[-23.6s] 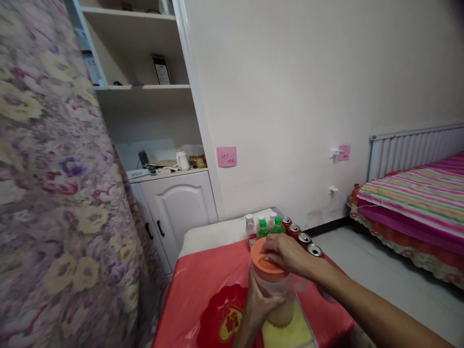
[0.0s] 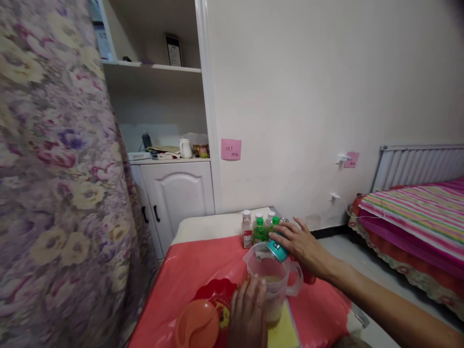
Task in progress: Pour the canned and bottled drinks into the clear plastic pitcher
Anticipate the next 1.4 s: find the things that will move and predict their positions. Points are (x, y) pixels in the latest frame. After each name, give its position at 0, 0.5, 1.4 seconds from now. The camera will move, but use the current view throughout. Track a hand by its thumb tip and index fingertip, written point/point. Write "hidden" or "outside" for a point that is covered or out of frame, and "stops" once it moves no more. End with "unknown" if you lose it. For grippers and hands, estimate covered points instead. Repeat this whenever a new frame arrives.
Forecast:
right hand: (285, 245)/(269, 236) (287, 248)/(268, 239) (285, 258)/(277, 227)

